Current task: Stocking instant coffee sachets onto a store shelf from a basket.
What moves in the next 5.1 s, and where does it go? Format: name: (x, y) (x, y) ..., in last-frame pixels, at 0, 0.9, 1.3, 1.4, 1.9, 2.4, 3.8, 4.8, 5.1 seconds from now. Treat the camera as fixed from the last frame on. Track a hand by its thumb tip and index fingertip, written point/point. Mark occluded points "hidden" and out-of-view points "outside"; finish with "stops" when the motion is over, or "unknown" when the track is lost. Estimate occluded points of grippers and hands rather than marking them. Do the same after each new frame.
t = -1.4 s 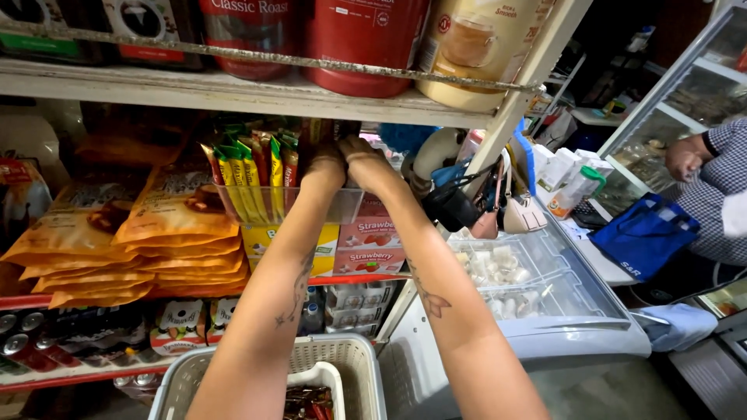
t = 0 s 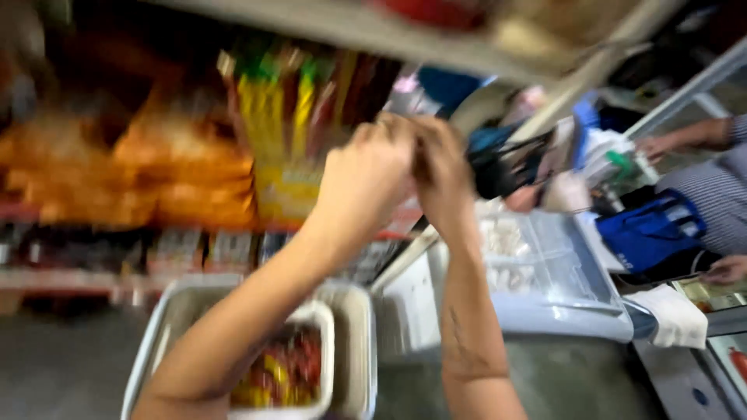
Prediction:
bunch of red coffee sachets: hidden hidden (304, 339) (299, 337) (280, 282) (436, 264) (402, 24) (393, 23) (391, 19)
left hand: (393, 170)/(394, 140) (288, 374)/(281, 366) (285, 370)/(282, 370) (284, 368)/(281, 370) (284, 285)/(281, 283) (407, 269)/(412, 240) (432, 48)/(405, 30) (406, 26)/(403, 46) (405, 22)/(408, 47)
right hand: (413, 167)/(403, 134) (299, 356)/(298, 351) (314, 352)/(320, 350) (316, 350)/(322, 346) (305, 309)/(309, 293) (393, 253)/(400, 229) (399, 43)/(401, 48) (381, 79)/(385, 69) (380, 82)/(387, 65)

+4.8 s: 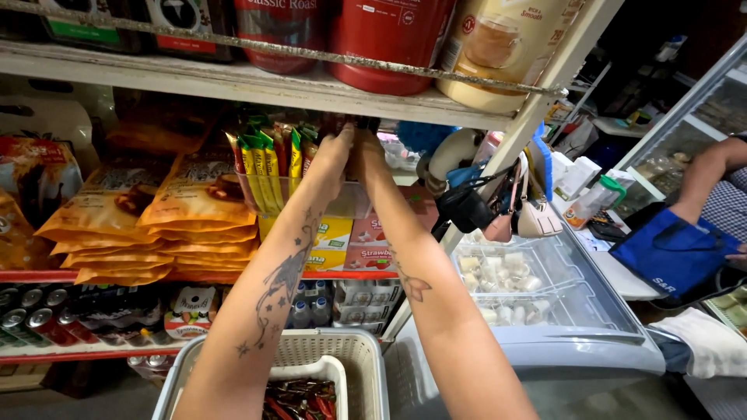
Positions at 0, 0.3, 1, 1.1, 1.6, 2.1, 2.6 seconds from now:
bunch of red coffee sachets: (336, 126) (333, 125) (316, 133) (316, 133) hidden hidden hidden
left hand: (349, 124)/(353, 134) (347, 122)/(356, 134) (354, 128)/(354, 136) (355, 164)/(342, 144) outside outside outside
right hand: (343, 155)/(347, 148) (342, 159)/(347, 145) (352, 133)/(352, 136) (352, 151)/(348, 140) (311, 376)/(316, 383) outside outside

